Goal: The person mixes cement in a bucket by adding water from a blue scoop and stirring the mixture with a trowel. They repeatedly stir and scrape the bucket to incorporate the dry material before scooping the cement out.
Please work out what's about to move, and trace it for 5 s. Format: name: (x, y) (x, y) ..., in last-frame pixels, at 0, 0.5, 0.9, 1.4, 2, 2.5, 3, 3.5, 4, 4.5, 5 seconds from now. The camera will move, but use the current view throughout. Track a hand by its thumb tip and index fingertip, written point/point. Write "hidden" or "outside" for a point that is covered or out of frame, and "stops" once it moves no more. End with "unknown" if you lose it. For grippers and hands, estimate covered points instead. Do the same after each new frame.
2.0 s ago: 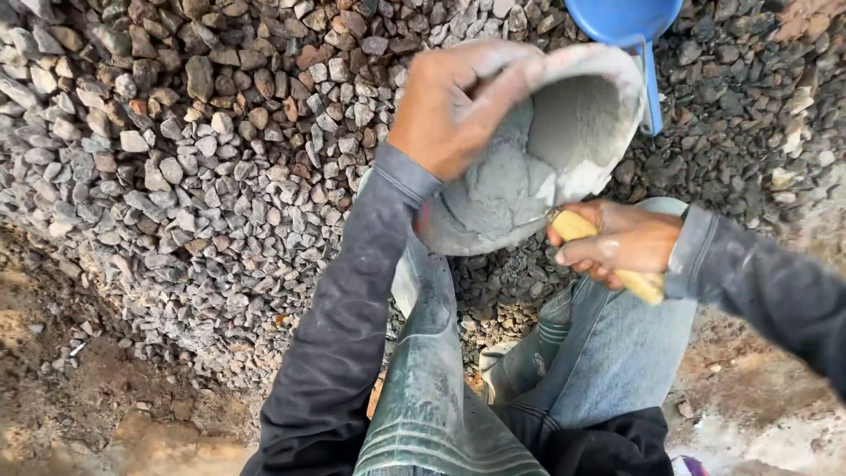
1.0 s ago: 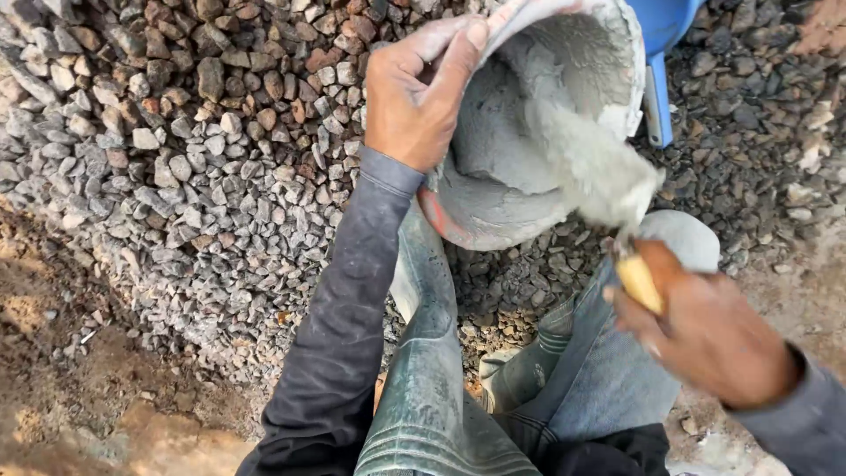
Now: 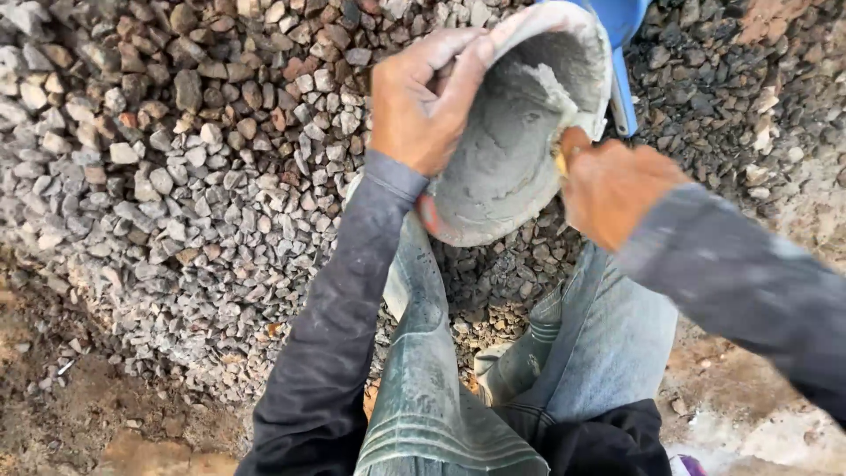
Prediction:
cement-coated orange bucket: (513, 126) (508, 141) (502, 125) (500, 96) (492, 141) (489, 160) (480, 142) (482, 150) (480, 153) (484, 157) (476, 170)
wooden-handled trowel: (563, 126) (572, 104) (526, 211) (533, 154) (580, 133) (576, 183) (517, 202) (550, 172) (582, 135) (497, 154) (524, 230)
left hand: (472, 54)/(474, 38) (495, 83)/(497, 70) (445, 51)/(453, 42) (382, 74)/(390, 69) (390, 145)/(398, 146) (433, 77)/(425, 90) (366, 149)/(379, 168) (372, 162)/(384, 176) (361, 145)/(371, 158) (398, 160)/(387, 169) (371, 179)/(383, 179)
right hand: (566, 195)/(578, 184) (616, 153)/(602, 110) (532, 258)/(536, 251) (594, 167)/(580, 168) (668, 144)/(667, 102) (698, 167)/(644, 141) (607, 179)/(556, 152) (655, 151)/(572, 131) (694, 100)/(606, 91) (601, 165)/(528, 127) (628, 211)/(541, 181)

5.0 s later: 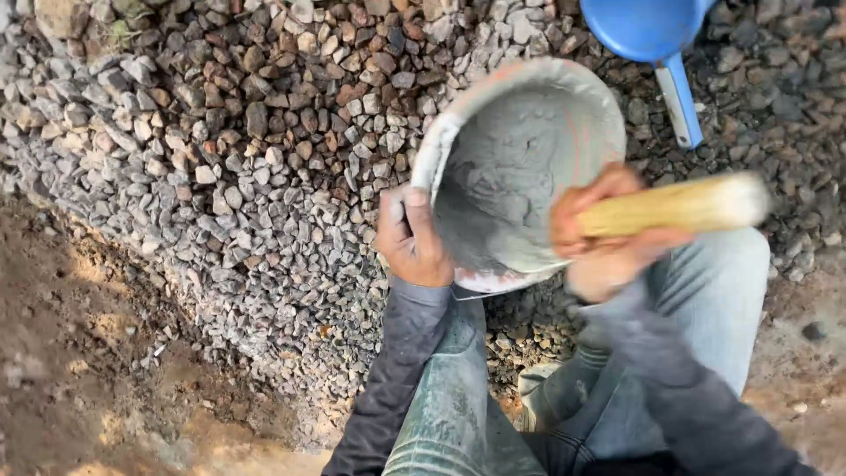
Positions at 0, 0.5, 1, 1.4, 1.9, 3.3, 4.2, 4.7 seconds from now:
cement-coated orange bucket: (518, 175) (502, 149) (512, 168) (521, 181) (511, 176) (517, 197) (525, 181) (520, 178)
wooden-handled trowel: (566, 238) (574, 114) (507, 177) (506, 183) (579, 167) (541, 229) (609, 209) (586, 137)
left hand: (413, 184)/(425, 184) (395, 202)/(409, 205) (431, 91)/(423, 104) (413, 126)/(425, 143) (398, 187)/(414, 198) (401, 154)/(418, 170) (417, 160)/(424, 193) (407, 101)/(424, 128)
right hand: (683, 221)/(588, 186) (682, 113)/(596, 102) (602, 168)/(529, 141) (621, 138)/(545, 121) (673, 158)/(589, 120) (633, 234)/(558, 190) (734, 241)/(624, 183) (709, 179)/(620, 140)

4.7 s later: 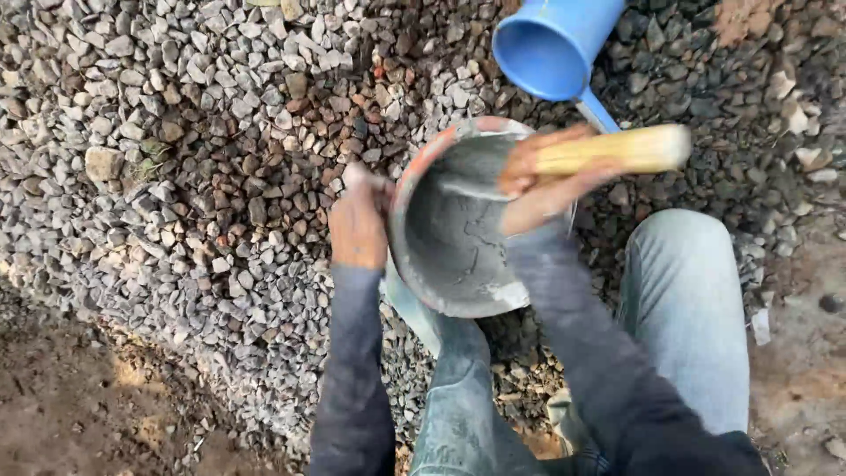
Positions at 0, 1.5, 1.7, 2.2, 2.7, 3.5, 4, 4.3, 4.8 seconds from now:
cement-coated orange bucket: (480, 217) (477, 207) (475, 202) (469, 218) (473, 218) (486, 233) (469, 211) stops
wooden-handled trowel: (518, 175) (478, 190) (520, 210) (486, 178) (494, 246) (518, 246) (514, 156) (522, 182) (454, 227)
left hand: (372, 176)/(394, 193) (448, 106)/(438, 100) (420, 129)/(420, 131) (378, 247)/(394, 255) (365, 215)/(376, 214) (385, 266)/(408, 254) (405, 136)/(400, 144) (380, 196)/(390, 203) (378, 256)/(395, 262)
right hand: (618, 188)/(550, 171) (514, 223)/(496, 213) (586, 207)/(528, 191) (606, 173)/(533, 167) (560, 239)/(501, 222) (536, 228)/(517, 223) (603, 151)/(535, 144) (598, 180)/(532, 164) (512, 197)/(480, 190)

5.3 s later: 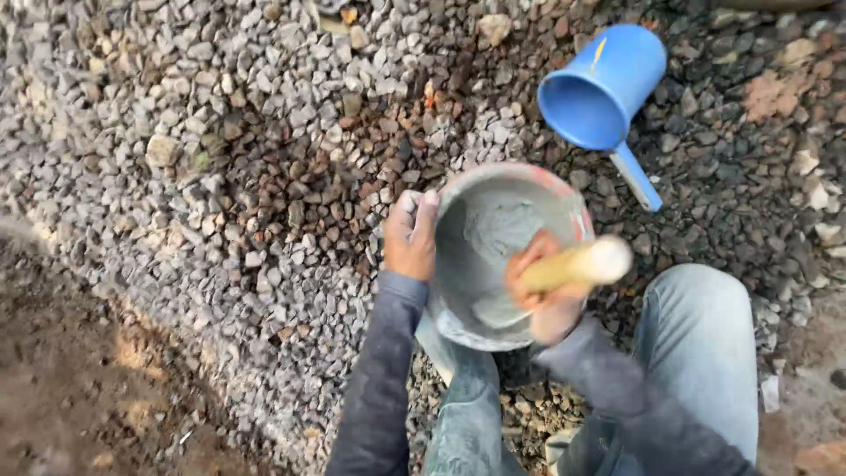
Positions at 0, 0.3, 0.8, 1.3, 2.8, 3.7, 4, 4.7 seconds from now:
cement-coated orange bucket: (506, 257) (501, 262) (497, 249) (499, 251) (474, 226) (484, 229) (465, 223) (457, 224)
wooden-handled trowel: (525, 287) (503, 290) (557, 233) (470, 219) (454, 256) (621, 280) (552, 225) (548, 300)
left hand: (430, 196)/(430, 215) (405, 264)/(420, 269) (407, 280)/(424, 275) (405, 280)/(423, 283) (394, 262)/(402, 267) (420, 225)/(421, 239) (399, 169)/(391, 182) (391, 287)/(386, 270)
right hand: (569, 260)/(526, 245) (566, 266)/(516, 251) (637, 242)/(567, 218) (502, 245)/(483, 230) (520, 273)/(472, 238) (818, 316)/(694, 254) (621, 234)/(607, 203) (595, 355)/(594, 329)

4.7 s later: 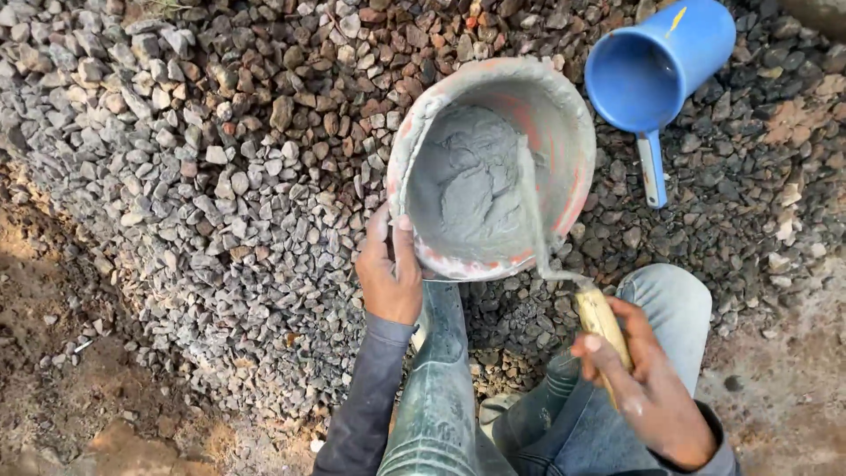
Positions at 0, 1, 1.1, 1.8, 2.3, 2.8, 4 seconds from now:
cement-coated orange bucket: (492, 169) (508, 185) (515, 189) (511, 200) (520, 205) (518, 183) (512, 194)
wooden-handled trowel: (553, 274) (519, 293) (511, 302) (642, 315) (529, 336) (774, 361) (572, 300)
left hand: (399, 223)/(395, 202) (420, 209)/(423, 194) (421, 202)/(422, 186) (433, 217)/(421, 195) (430, 220)/(432, 201) (430, 159)/(429, 144) (421, 137)/(420, 125)
right hand: (592, 338)/(590, 312) (525, 343)/(505, 347) (524, 337)/(504, 358) (679, 345)/(693, 356) (554, 378)/(536, 398) (700, 408)/(711, 369) (605, 348)/(630, 316)

